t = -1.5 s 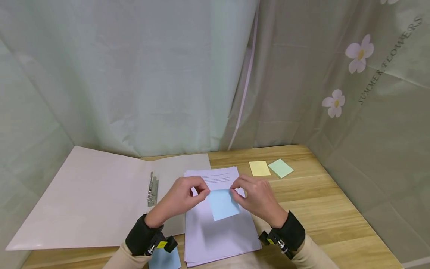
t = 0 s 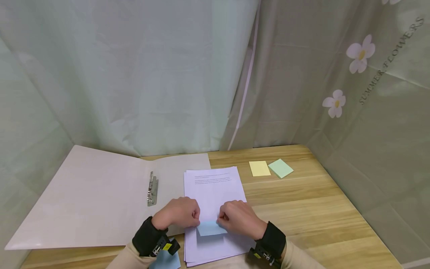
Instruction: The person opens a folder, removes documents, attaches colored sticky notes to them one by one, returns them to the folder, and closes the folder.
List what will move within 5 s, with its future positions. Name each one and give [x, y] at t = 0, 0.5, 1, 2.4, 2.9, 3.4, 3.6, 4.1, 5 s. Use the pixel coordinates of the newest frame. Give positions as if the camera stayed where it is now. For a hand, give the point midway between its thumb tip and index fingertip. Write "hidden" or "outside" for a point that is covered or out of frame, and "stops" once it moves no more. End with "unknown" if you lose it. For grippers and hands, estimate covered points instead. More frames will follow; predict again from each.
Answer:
blue sticky note: [212, 228] [211, 237] [211, 233] [211, 238] [208, 240] [210, 238] [207, 240] [211, 238] [211, 239]
right hand: [212, 223] [212, 224] [211, 224] [215, 236] [206, 244] [212, 239] [204, 245] [217, 236] [217, 236]

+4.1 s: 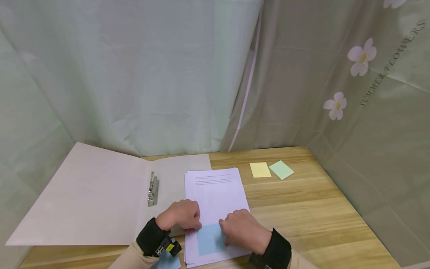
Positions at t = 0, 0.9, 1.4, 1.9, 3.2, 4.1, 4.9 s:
left hand: [191, 228] [191, 228] [197, 238] [195, 234] [191, 240] stops
right hand: [217, 237] [218, 237] [221, 240] [219, 244] [220, 244] [217, 233] [244, 169]

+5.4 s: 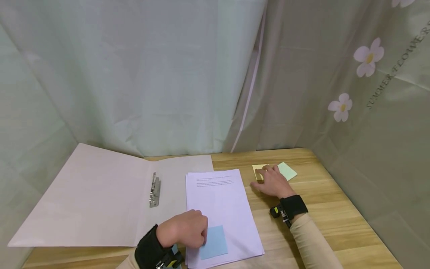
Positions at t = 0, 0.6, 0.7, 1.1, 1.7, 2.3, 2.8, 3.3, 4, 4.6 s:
yellow sticky note pad: [260, 171] [260, 177] [260, 178] [261, 179] [259, 167] [232, 181] [218, 194] [218, 201] [223, 185] [221, 198]
left hand: [194, 243] [194, 244] [194, 244] [197, 240] [200, 232] [206, 191] [206, 199] [203, 204] [205, 194] [203, 204]
right hand: [247, 177] [251, 184] [251, 182] [253, 178] [251, 166] [224, 181] [208, 196] [216, 192] [227, 183] [221, 183]

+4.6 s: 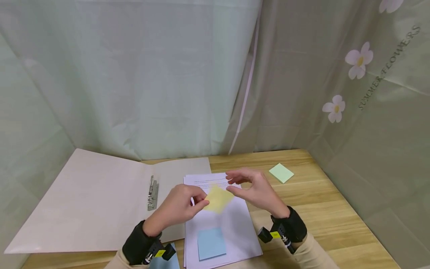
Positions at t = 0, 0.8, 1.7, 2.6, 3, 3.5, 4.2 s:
yellow sticky note pad: [218, 199] [220, 191] [219, 215] [216, 192] [217, 203] [218, 206] [217, 188]
left hand: [201, 205] [204, 201] [201, 219] [197, 206] [197, 212] [198, 209] [200, 198]
right hand: [219, 184] [224, 185] [215, 208] [221, 190] [216, 190] [214, 203] [219, 185]

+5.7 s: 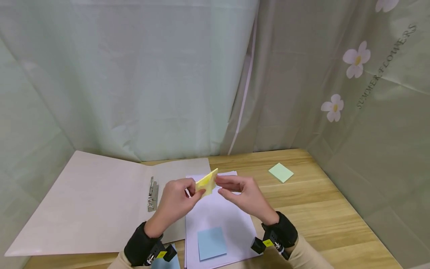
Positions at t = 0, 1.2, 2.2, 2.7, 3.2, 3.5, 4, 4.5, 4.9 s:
yellow sticky note pad: [207, 183] [213, 198] [203, 182] [205, 185] [212, 186] [213, 186] [209, 184] [204, 184] [198, 183]
left hand: [191, 195] [203, 215] [191, 196] [195, 199] [202, 203] [200, 202] [191, 196] [185, 194] [181, 192]
right hand: [210, 186] [207, 198] [216, 187] [208, 193] [213, 188] [216, 186] [218, 187] [221, 186] [221, 186]

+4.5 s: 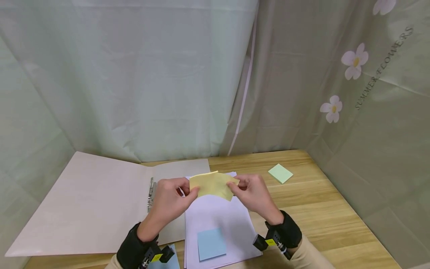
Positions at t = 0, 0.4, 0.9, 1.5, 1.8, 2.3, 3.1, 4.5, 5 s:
yellow sticky note pad: [204, 184] [198, 182] [181, 172] [173, 210] [160, 227] [165, 242] [164, 251] stops
yellow sticky note: [225, 186] [225, 186] [235, 176] [235, 177] [234, 178] [233, 179] [233, 179] [228, 180] [215, 186]
left hand: [185, 194] [181, 191] [166, 183] [155, 213] [143, 226] [153, 241] [151, 243] [184, 179] [198, 185]
right hand: [221, 186] [221, 185] [234, 176] [233, 179] [234, 181] [234, 182] [233, 182] [227, 182] [218, 190]

